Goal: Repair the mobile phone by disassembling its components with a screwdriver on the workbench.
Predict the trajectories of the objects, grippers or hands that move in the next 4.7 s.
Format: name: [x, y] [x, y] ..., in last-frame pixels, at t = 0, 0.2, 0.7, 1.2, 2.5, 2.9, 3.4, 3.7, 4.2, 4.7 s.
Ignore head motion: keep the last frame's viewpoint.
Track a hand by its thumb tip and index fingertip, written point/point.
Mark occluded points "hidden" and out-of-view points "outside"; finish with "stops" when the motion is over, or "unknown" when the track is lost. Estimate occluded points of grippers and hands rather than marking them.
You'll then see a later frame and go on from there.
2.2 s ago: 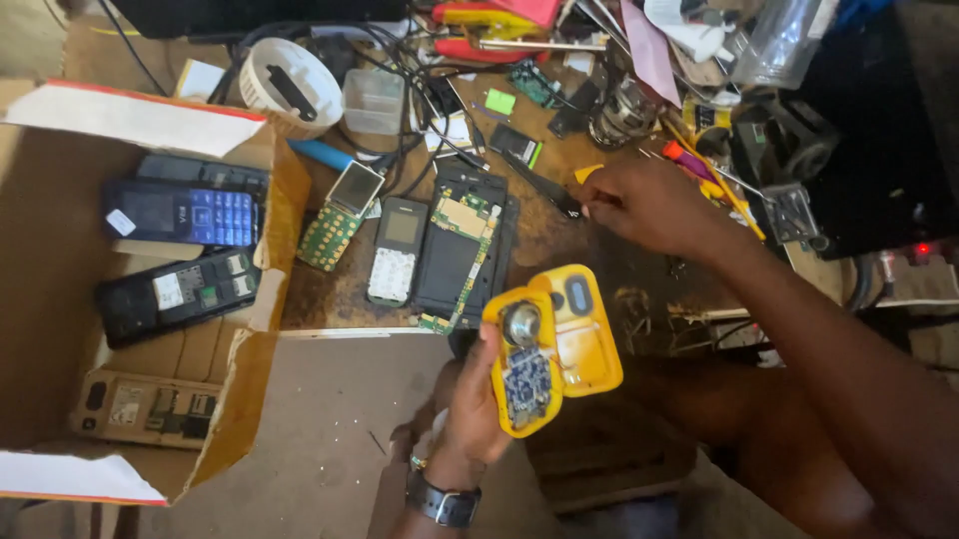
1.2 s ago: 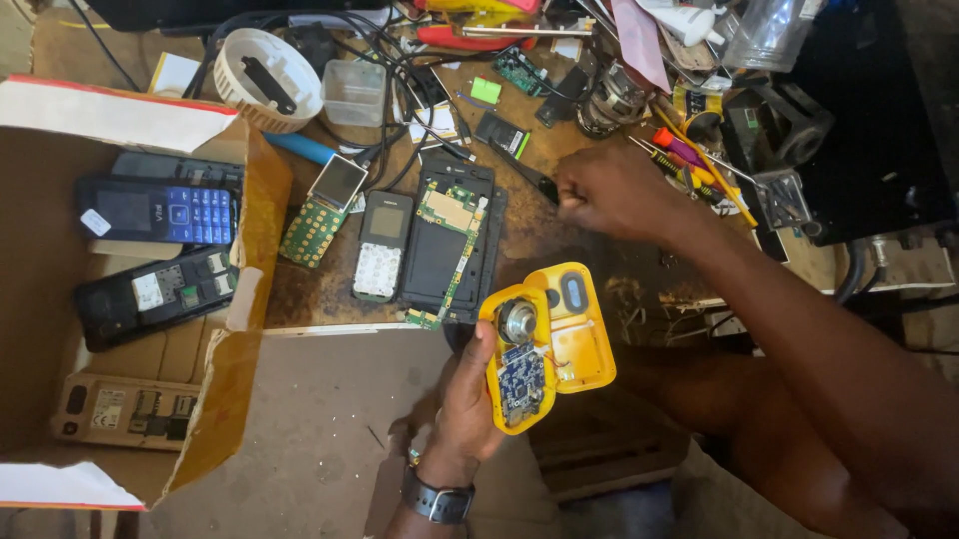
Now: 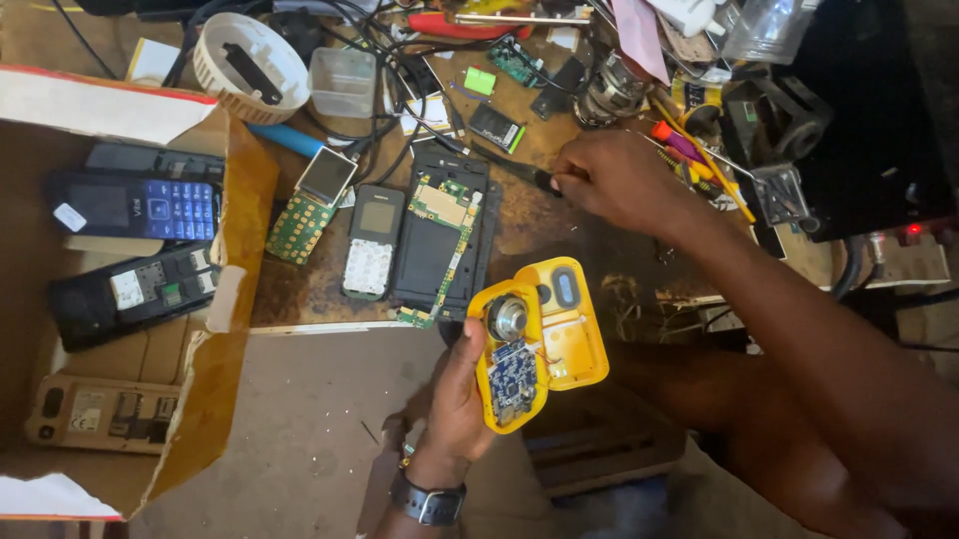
right hand: [558, 179]/[566, 186] [566, 185]/[573, 190] [586, 222]/[590, 231] [555, 177]/[573, 181] [593, 235]/[598, 245] [601, 234]/[600, 242] [625, 213]/[611, 215] [707, 175]/[706, 181] [670, 218]/[674, 197] [671, 216]/[675, 189]

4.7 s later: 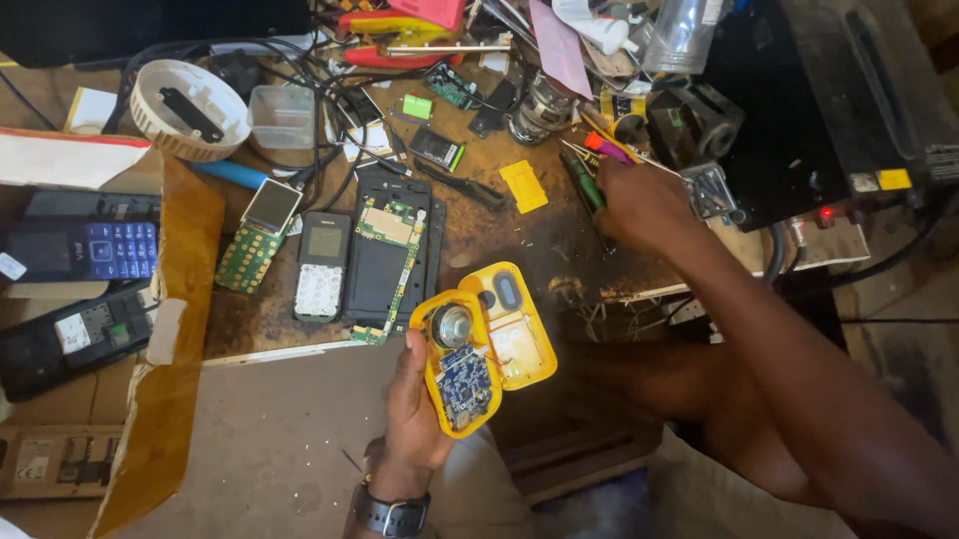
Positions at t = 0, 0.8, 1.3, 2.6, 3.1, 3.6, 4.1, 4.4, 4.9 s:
open yellow device with blue circuit board and speaker: [482, 347] [485, 346] [482, 344] [480, 345] [473, 342] [453, 333] stops
green-handled screwdriver: [586, 183] [625, 144] [628, 129] [575, 180] [584, 175] [523, 297] [529, 343] [527, 338] [521, 344]
left hand: [409, 339]/[467, 303] [413, 335]/[474, 303] [411, 334]/[466, 296] [407, 337]/[465, 298] [394, 333]/[457, 293] [363, 325]/[435, 284] stops
right hand: [610, 217]/[611, 192] [662, 135]/[650, 129] [653, 111]/[649, 107] [570, 191]/[577, 168] [578, 186]/[592, 161] [535, 312]/[542, 270] [547, 361]/[559, 320] [549, 356]/[560, 314] [544, 364]/[548, 320]

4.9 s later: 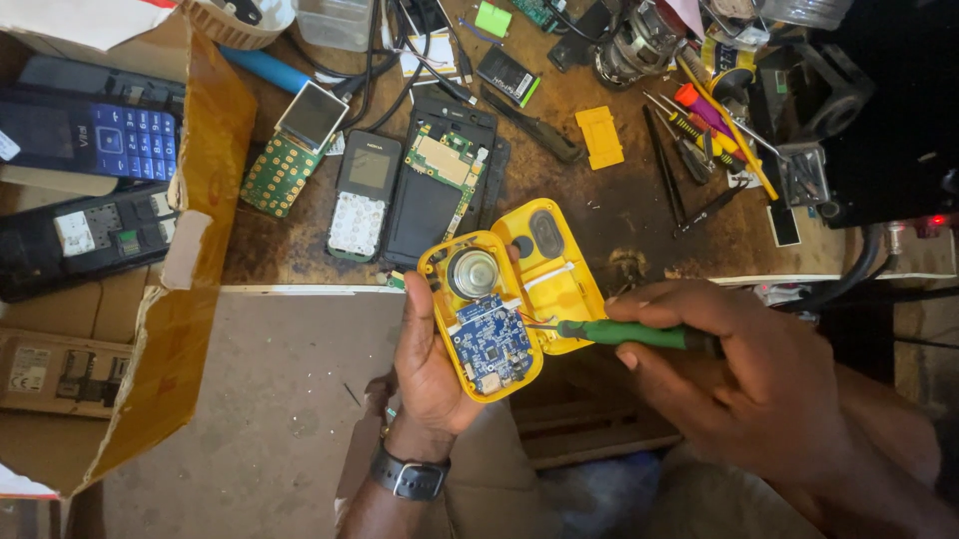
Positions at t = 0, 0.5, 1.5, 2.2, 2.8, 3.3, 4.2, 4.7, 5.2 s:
green-handled screwdriver: [617, 332] [618, 335] [616, 338] [619, 344] [614, 344] [611, 341] [602, 348] [598, 344] [588, 341]
right hand: [626, 355]/[643, 306] [626, 358]/[638, 313] [626, 361]/[629, 318] [634, 370]/[629, 328] [627, 371]/[621, 325] [627, 367]/[619, 324] [634, 376]/[625, 357] [611, 378]/[617, 357] [610, 373]/[603, 346]

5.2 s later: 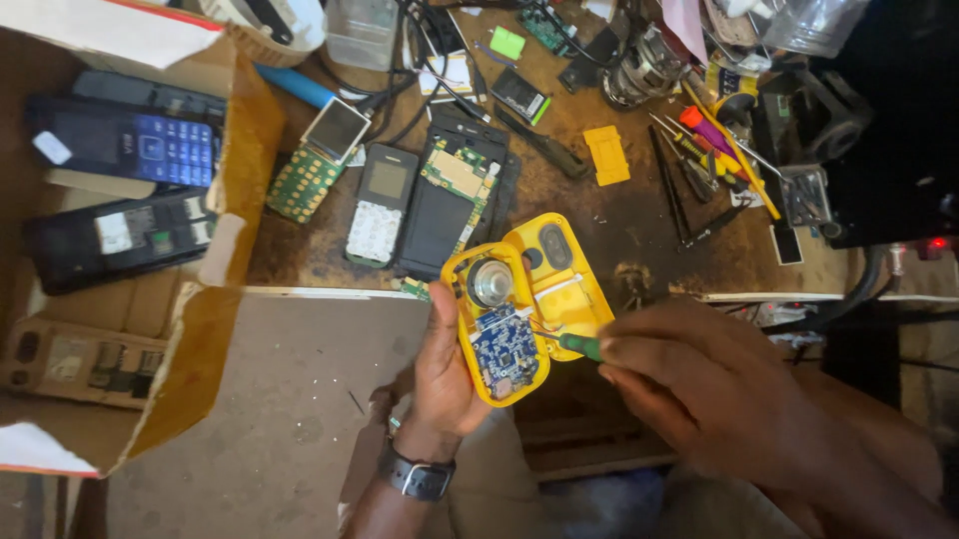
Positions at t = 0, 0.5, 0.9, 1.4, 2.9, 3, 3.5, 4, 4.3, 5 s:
green-handled screwdriver: [590, 347] [614, 344] [622, 336] [613, 336] [612, 366] [614, 362] [598, 359] [609, 360] stops
left hand: [434, 291]/[518, 255] [442, 288]/[530, 259] [443, 294]/[527, 257] [443, 289]/[531, 259] [456, 297]/[530, 271] [448, 296]/[530, 268] [441, 298]/[522, 259] stops
right hand: [611, 378]/[604, 352] [614, 368]/[619, 340] [626, 363]/[623, 313] [624, 361]/[613, 301] [611, 384]/[626, 368] [606, 381]/[621, 358] [597, 385]/[611, 360] [587, 375]/[622, 352] [590, 379]/[613, 355] [593, 382]/[613, 346]

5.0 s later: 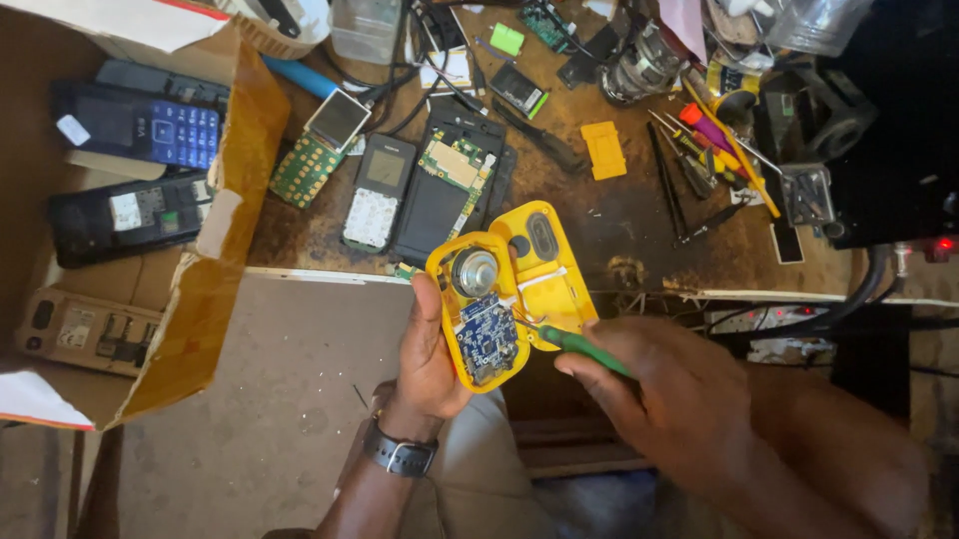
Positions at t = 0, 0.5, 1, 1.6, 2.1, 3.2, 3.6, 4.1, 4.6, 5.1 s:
green-handled screwdriver: [580, 346] [576, 349] [581, 346] [585, 351] [690, 233] [702, 268] [583, 364] [569, 361] stops
left hand: [419, 283]/[500, 247] [418, 281]/[501, 245] [422, 282]/[502, 246] [422, 278]/[508, 242] [427, 284]/[502, 250] [424, 281]/[501, 246] [423, 275]/[509, 246] [425, 278]/[518, 250] stops
right hand: [566, 370]/[586, 334] [573, 373]/[579, 332] [561, 372]/[587, 329] [576, 371]/[586, 329] [690, 240]/[709, 212] [698, 275]/[744, 247] [587, 390]/[603, 338] [572, 384]/[581, 334] [570, 384]/[579, 334] [575, 386]/[586, 340]

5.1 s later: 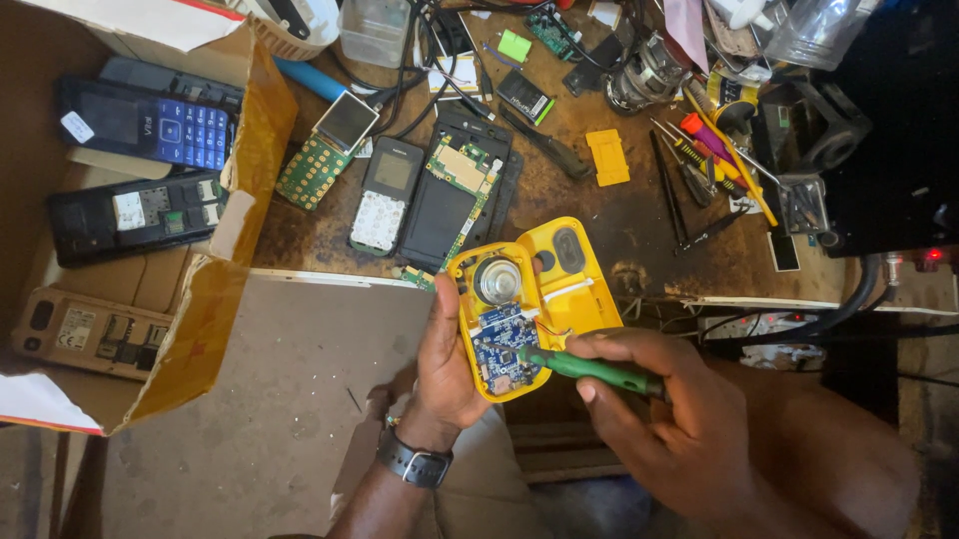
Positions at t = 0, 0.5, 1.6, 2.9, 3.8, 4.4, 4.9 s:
green-handled screwdriver: [581, 367] [564, 382] [542, 370] [526, 366] [524, 369] [543, 369] [532, 370]
right hand: [585, 389]/[596, 343] [568, 405]/[576, 374] [551, 401]/[560, 374] [533, 401]/[546, 383] [531, 394]/[532, 378] [527, 391]/[554, 365] [530, 400]/[549, 384]

